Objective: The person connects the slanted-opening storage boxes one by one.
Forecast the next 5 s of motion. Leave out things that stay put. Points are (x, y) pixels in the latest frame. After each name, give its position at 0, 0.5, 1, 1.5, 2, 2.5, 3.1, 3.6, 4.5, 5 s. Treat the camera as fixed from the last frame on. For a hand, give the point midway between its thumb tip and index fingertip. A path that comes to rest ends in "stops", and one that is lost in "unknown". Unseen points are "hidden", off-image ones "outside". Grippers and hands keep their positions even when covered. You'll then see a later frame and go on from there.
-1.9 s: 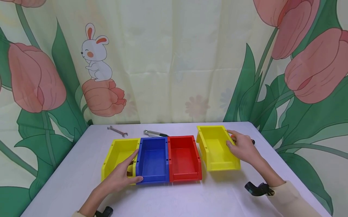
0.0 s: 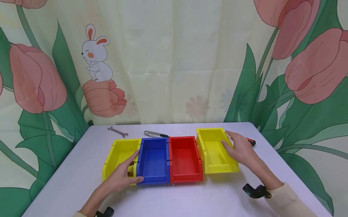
right hand: (226, 138) (206, 141) (203, 142) (202, 143) (201, 143) stops

